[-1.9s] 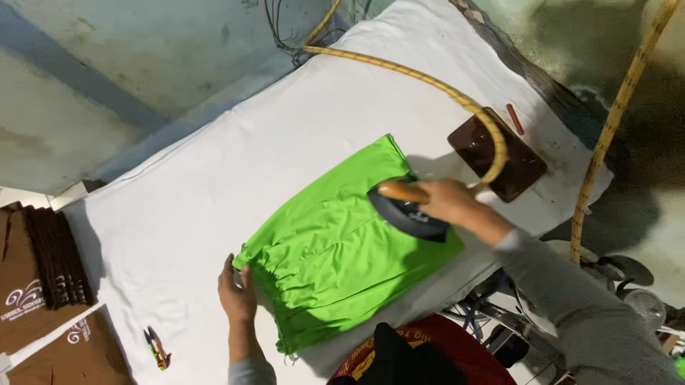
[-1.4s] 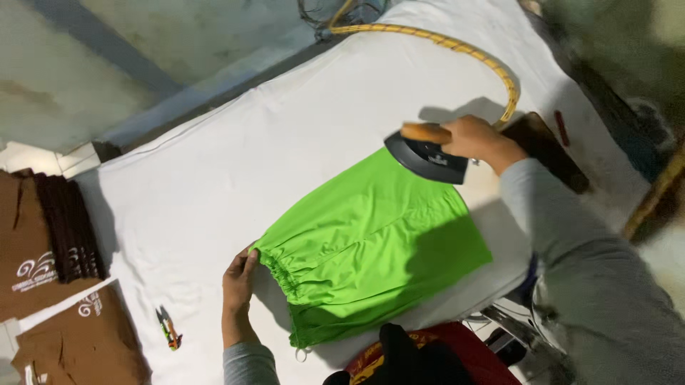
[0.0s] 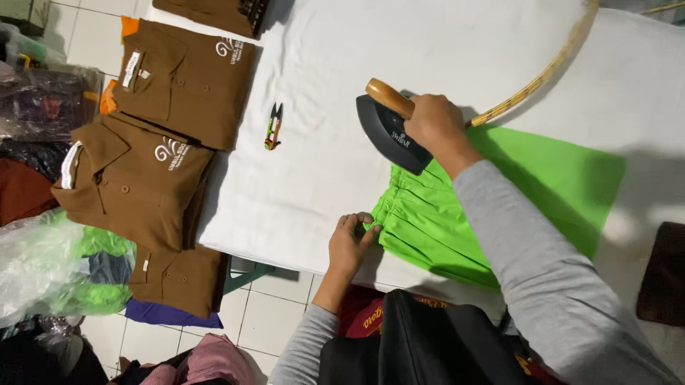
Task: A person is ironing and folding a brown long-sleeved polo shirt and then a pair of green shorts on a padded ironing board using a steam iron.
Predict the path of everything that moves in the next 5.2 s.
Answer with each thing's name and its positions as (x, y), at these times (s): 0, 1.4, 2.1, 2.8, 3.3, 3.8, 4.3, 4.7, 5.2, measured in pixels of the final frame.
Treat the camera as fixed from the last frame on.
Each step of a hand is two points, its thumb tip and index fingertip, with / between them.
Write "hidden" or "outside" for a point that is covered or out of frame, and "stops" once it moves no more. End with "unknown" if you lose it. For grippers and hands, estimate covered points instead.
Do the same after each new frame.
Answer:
black steam iron with wooden handle: (394, 128) (389, 237) (595, 310) (499, 222) (636, 202) (583, 294) outside outside outside
bright green shorts: (492, 203) (510, 211) stops
left hand: (380, 233)/(369, 228) (302, 230)/(293, 217) (402, 230)/(403, 202) (393, 172)/(404, 145) (392, 181)/(406, 146) (392, 183)/(408, 146) (383, 175)/(380, 139) (401, 163)/(391, 121) (409, 151)/(410, 120)
right hand: (409, 123)/(413, 119) (398, 261)/(394, 253) (607, 334)/(615, 343) (504, 239)/(501, 237) (660, 213)/(654, 218) (588, 309)/(588, 321) outside outside outside

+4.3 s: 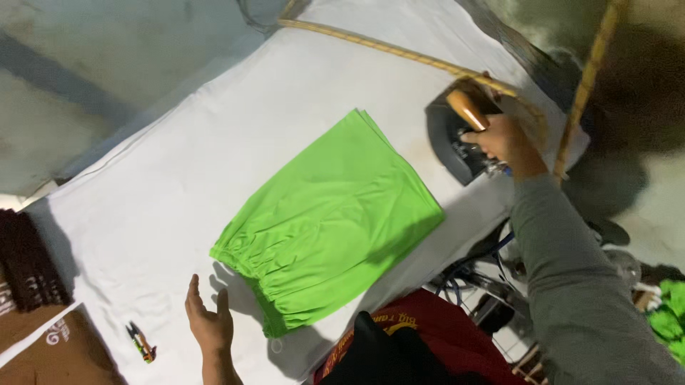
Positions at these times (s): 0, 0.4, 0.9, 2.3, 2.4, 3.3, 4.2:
bright green shorts: (326, 222) (326, 222) (325, 220) (345, 240) stops
left hand: (224, 298)/(194, 282) (228, 276)/(192, 261) (232, 257)/(215, 237) (240, 286)/(241, 298) (238, 263)/(235, 268) (285, 283)/(261, 262) (290, 281)/(254, 255)
right hand: (464, 143)/(472, 138) (459, 81)/(456, 103) (503, 96)/(506, 95) (425, 172)/(409, 168) (404, 157)/(394, 156) (419, 195)/(408, 186) (366, 189)/(363, 163)

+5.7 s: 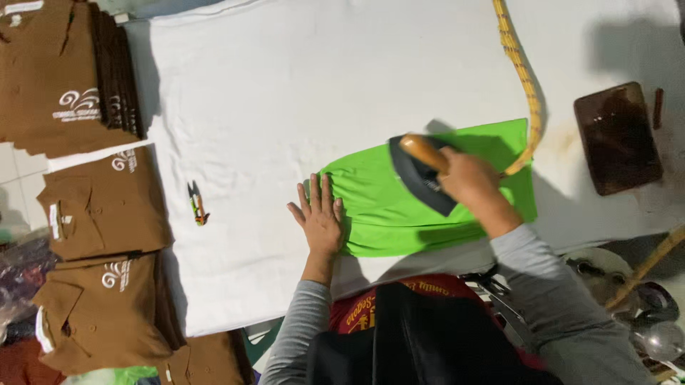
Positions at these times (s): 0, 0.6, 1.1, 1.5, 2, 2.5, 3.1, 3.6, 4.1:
black steam iron with wooden handle: (424, 171) (620, 138) stops
bright green shorts: (423, 195) (423, 195) (423, 195) (426, 191) (414, 188) (384, 197) (371, 208) stops
left hand: (340, 204)/(326, 181) (347, 201)/(326, 174) (464, 140)/(462, 124) (506, 135)/(501, 112) (496, 134)/(505, 128) (325, 179)/(341, 167) (355, 207)/(337, 173) (405, 193)/(408, 166) (421, 201)/(423, 161)
right hand: (442, 180)/(440, 160) (642, 146)/outside outside outside (504, 209)/(517, 209) (369, 256)/(363, 239) (371, 181)/(369, 154) (421, 243)/(430, 240) (507, 224)/(504, 225)

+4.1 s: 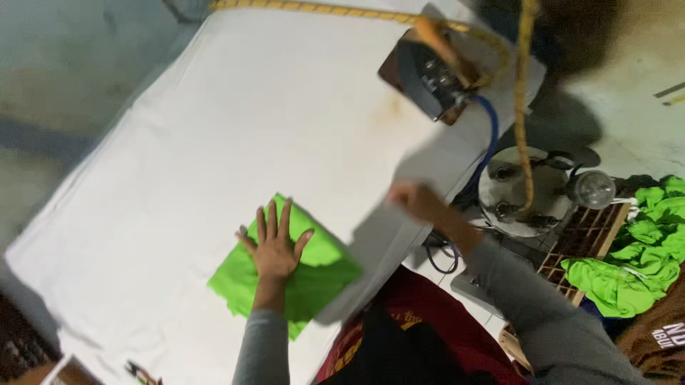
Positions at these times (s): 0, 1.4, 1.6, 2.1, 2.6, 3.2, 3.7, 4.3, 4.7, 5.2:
black steam iron with wooden handle: (431, 73) (277, 255) (296, 222) (410, 99) (437, 81) (431, 77) stops
bright green shorts: (287, 267) (287, 267) (287, 267) (287, 267) (287, 267) (293, 274) (298, 274) outside outside outside
left hand: (312, 239)/(290, 207) (278, 334)/(236, 341) (278, 336)/(238, 343) (282, 338)/(243, 345) (278, 344)/(246, 350) (297, 334)/(279, 342) (295, 336)/(289, 333) outside outside outside
right hand: (392, 204)/(392, 205) (272, 276)/(258, 265) (293, 237)/(285, 225) (414, 110)/(417, 98) (449, 38)/(457, 50) (304, 143)/(298, 142) (259, 273)/(246, 268) outside outside outside

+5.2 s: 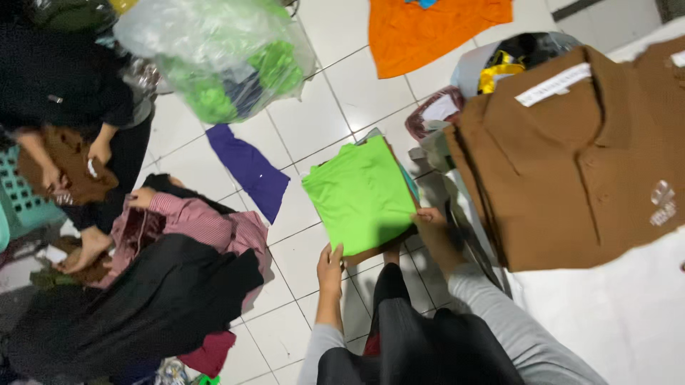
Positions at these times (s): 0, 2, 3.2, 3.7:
left hand: (341, 245)/(333, 246) (493, 376)/outside unknown
right hand: (412, 216)/(419, 218) outside outside outside

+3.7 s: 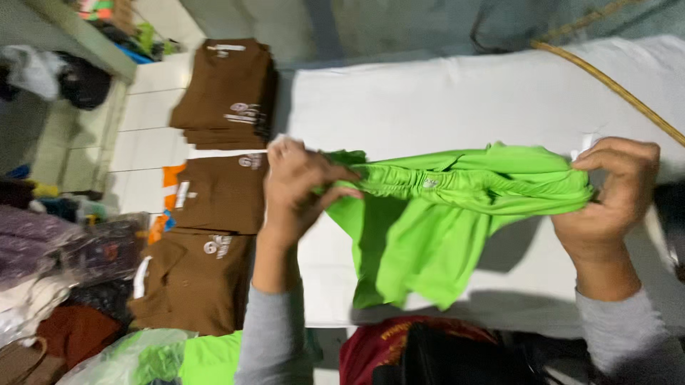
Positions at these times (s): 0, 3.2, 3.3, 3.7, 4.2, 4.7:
bright green shorts: (439, 209) hidden hidden (521, 190) (459, 188) (452, 199)

